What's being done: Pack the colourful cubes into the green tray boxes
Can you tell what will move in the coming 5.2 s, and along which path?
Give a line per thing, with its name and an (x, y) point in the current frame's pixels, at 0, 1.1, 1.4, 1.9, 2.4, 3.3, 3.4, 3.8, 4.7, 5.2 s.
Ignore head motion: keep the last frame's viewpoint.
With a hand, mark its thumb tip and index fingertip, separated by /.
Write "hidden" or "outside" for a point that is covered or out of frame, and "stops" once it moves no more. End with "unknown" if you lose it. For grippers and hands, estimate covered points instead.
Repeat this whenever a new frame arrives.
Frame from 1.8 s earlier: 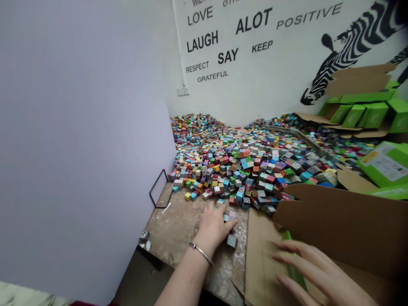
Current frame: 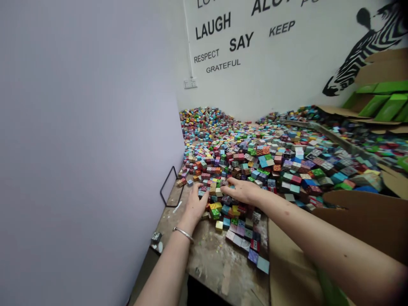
short row of blue and tan cubes: hidden (208, 233) (310, 305) outside (346, 263) (342, 258) stops
block of grey and maroon cubes: hidden hidden hidden hidden hidden (209, 200) (209, 202) outside (365, 282) (360, 283)
left hand: (207, 192)/(205, 185) (210, 235)/(209, 231) outside/(312, 297) outside outside/(335, 305) (214, 207)/(213, 194) (215, 209)/(213, 196) outside/(378, 286) outside/(333, 256) outside/(344, 282)
right hand: (227, 193)/(225, 188) outside outside/(324, 301) outside (363, 273)/(347, 264) (390, 301)/(365, 290) (393, 305)/(369, 294) outside/(395, 293) (380, 300)/(362, 267) (369, 289)/(354, 263)

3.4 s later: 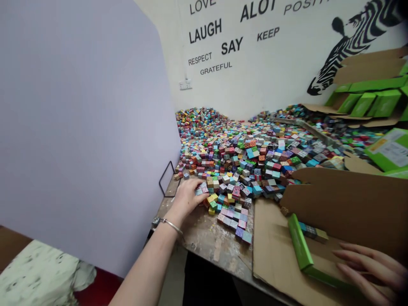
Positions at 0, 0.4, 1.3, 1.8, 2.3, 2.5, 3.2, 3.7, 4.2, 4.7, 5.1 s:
block of grey and maroon cubes: (201, 189) (324, 248) (316, 239) (315, 239) hidden hidden hidden hidden (316, 240) stops
block of lilac and pink cubes: (235, 221) (235, 221) (235, 221) (235, 221) (235, 221) (235, 221) (235, 221) (238, 224) (237, 221) (236, 223) (235, 231)
left hand: (207, 195)/(205, 184) (330, 263)/(325, 235) (313, 257)/(300, 223) (316, 275)/(305, 238) (204, 197)/(199, 185) (205, 195)/(202, 184) (224, 231)/(225, 210) (233, 232)/(236, 209) (235, 233)/(237, 209) (234, 241)/(235, 214) (235, 251)/(233, 217)
right hand: (345, 257)/(330, 253) (358, 259)/(338, 241) (334, 253)/(324, 232) (325, 244)/(317, 228) (222, 195)/(219, 177) (214, 191)/(208, 176) (236, 195)/(233, 180) (244, 206)/(239, 196) (248, 233)/(246, 230) (244, 235)/(242, 220) (245, 240)/(240, 226)

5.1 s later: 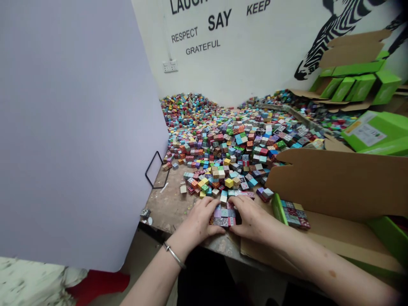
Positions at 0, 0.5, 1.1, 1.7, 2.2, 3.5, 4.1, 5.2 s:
block of lilac and pink cubes: (224, 216) (267, 228) (325, 228) (322, 228) (308, 229) (314, 234) (320, 236) (320, 236)
left hand: (225, 233)/(223, 203) (261, 245)/(267, 211) (333, 248)/(309, 217) (317, 232)/(311, 210) (296, 235)/(297, 211) (325, 247)/(311, 226) (333, 251)/(319, 216) (328, 256)/(320, 223)
right hand: (234, 223)/(229, 211) (280, 239)/(270, 213) (341, 246)/(321, 220) (326, 223)/(307, 209) (302, 218)/(292, 211) (326, 228)/(315, 228) (333, 215)/(318, 212) (321, 214)/(309, 212)

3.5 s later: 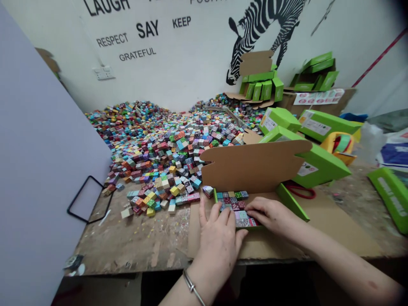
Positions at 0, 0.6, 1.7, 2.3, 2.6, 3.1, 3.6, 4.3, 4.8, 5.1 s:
row of pink patterned cubes: (187, 199) (187, 199) (187, 199) (182, 207) (183, 207) (248, 189) (244, 195) (240, 194) (248, 198) (247, 198)
left hand: (247, 229)/(238, 214) (252, 230)/(241, 204) (251, 235)/(244, 209) unknown
right hand: (250, 211)/(245, 213) (253, 199)/(245, 199) (245, 200)/(241, 200) (187, 211)/(186, 205) (185, 209)/(186, 206) (248, 191)/(248, 190) (251, 196)/(246, 192) (240, 194)/(240, 191) (268, 195)/(267, 193) (256, 197)/(252, 199)

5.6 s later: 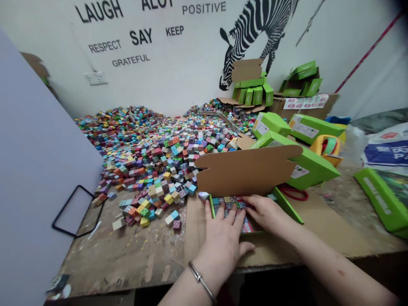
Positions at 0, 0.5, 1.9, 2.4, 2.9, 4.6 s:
row of white and light blue cubes: (172, 218) (172, 218) (172, 218) (210, 218) (258, 219) (250, 224)
right hand: (247, 206)/(239, 202) (275, 199)/(270, 204) (209, 214)/(204, 219) unknown

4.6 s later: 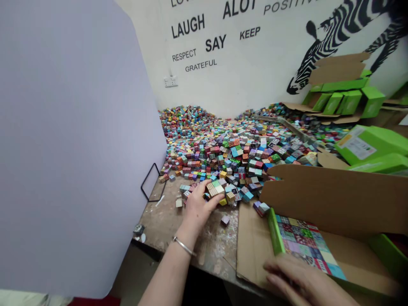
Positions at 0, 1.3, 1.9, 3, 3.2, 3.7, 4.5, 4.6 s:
small bunch of tan cubes: (215, 188) (237, 213) (339, 225) (330, 233) (326, 232) (332, 227) stops
bunch of orange and blue cubes: hidden hidden (234, 218) (231, 219) (231, 219) (227, 217) (344, 251) (344, 251)
left hand: (222, 196)/(214, 182) (249, 237)/(235, 197) (241, 223)/(237, 206) (353, 293)/(327, 249) (362, 302)/(323, 254) outside (348, 278)/(329, 243) (346, 272)/(329, 241)
right hand: (268, 264)/(255, 250) (241, 221)/(234, 208) (348, 233)/(336, 217) (340, 240)/(335, 242) (339, 235)/(332, 238) (228, 230)/(232, 217) (356, 263)/(365, 262) (356, 263)/(364, 261)

